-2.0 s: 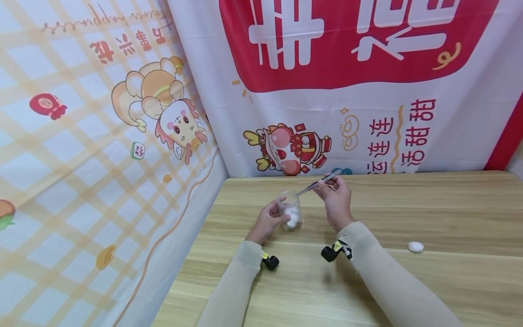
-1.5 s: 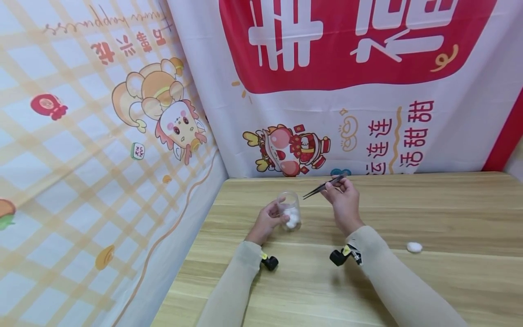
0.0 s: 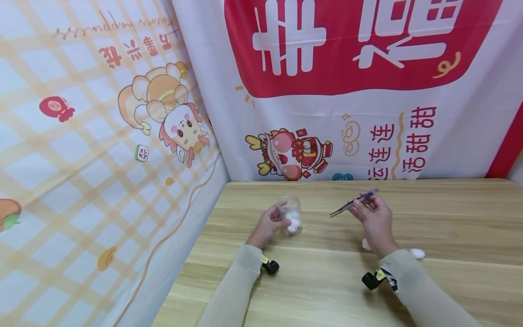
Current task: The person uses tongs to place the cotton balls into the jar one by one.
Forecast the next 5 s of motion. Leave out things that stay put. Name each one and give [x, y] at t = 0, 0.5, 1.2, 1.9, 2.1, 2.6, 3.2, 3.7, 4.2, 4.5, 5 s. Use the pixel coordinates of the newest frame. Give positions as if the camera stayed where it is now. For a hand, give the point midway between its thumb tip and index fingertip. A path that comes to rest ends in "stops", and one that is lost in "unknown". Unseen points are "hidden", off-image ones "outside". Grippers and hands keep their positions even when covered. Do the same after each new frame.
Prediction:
metal tweezers: [355, 203] [368, 206] [380, 213] [389, 218] stops
right hand: [352, 197] [365, 201] [377, 207] [385, 213] [386, 214] [385, 216] [381, 220] [382, 220] [383, 217] stops

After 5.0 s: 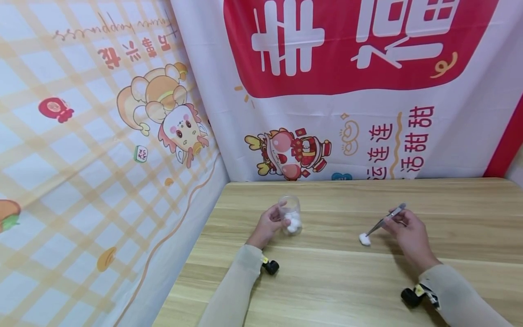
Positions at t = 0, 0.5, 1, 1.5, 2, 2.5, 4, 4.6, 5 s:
metal tweezers: [387, 219] [380, 221] [382, 219] [382, 212] [379, 202] [375, 191] [355, 180] [341, 179] [331, 179]
white cotton ball: [364, 239] [360, 242] [360, 239] [359, 231] [354, 220] [350, 209] [328, 196] [316, 195] [307, 195]
right hand: [381, 215] [375, 218] [378, 216] [379, 208] [376, 198] [372, 186] [351, 175] [338, 175] [329, 175]

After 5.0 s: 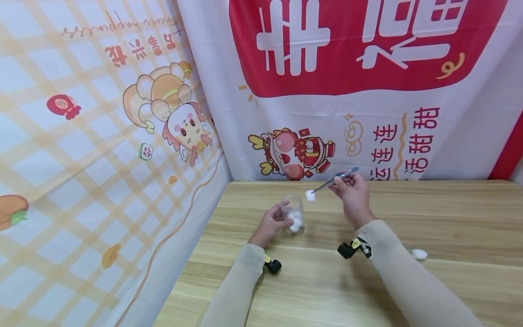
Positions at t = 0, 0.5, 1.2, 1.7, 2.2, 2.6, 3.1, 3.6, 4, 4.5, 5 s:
metal tweezers: [335, 180] [326, 181] [319, 184] [320, 186] [320, 186] [320, 187] [328, 189] [345, 190] [354, 193] [365, 194] [380, 196]
white cotton ball: [311, 195] [303, 196] [296, 199] [296, 201] [296, 202] hidden hidden hidden hidden hidden hidden
right hand: [333, 175] [325, 176] [318, 180] [318, 182] [318, 183] [320, 182] [328, 184] [344, 186] [352, 188] [363, 188] [377, 191]

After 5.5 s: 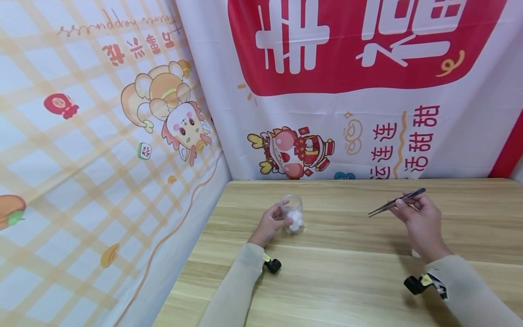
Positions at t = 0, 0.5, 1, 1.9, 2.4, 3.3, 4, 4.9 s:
metal tweezers: [397, 202] [411, 209] [422, 215] [441, 225] [448, 231] [448, 234] [445, 235] [436, 226]
white cotton ball: [415, 253] [415, 253] [415, 253] [415, 253] [415, 253] [415, 253] [418, 254] [406, 242]
right hand: [394, 197] [408, 203] [420, 208] [437, 219] [443, 225] [439, 231] [437, 232] [431, 221]

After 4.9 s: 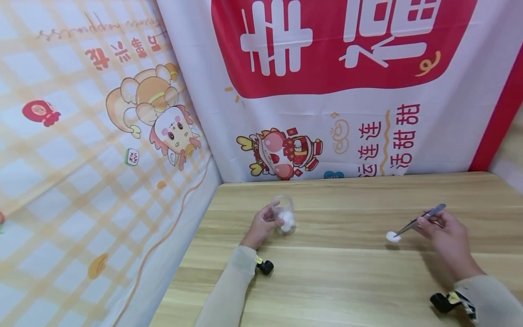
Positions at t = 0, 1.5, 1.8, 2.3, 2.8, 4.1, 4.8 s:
metal tweezers: [420, 220] [383, 191] [372, 186] [353, 179] [332, 179] [307, 185] [305, 189]
white cotton ball: [393, 236] [355, 204] [344, 199] [326, 192] [309, 191] [285, 197] [285, 200]
right hand: [416, 215] [380, 186] [370, 181] [350, 175] [330, 174] [305, 179] [305, 183]

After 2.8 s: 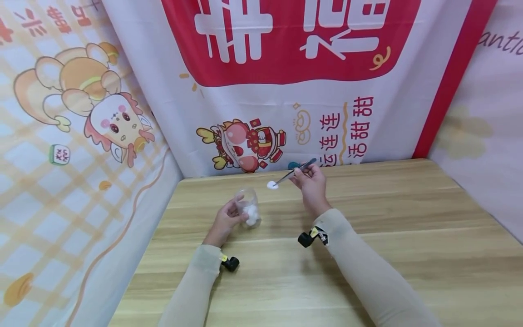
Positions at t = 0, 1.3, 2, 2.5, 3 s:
metal tweezers: [295, 172] [270, 178] [269, 182] [270, 181] [290, 182]
white cotton ball: [272, 184] [248, 192] [249, 195] hidden hidden
right hand: [293, 167] [269, 173] [269, 176] [271, 175] [288, 177]

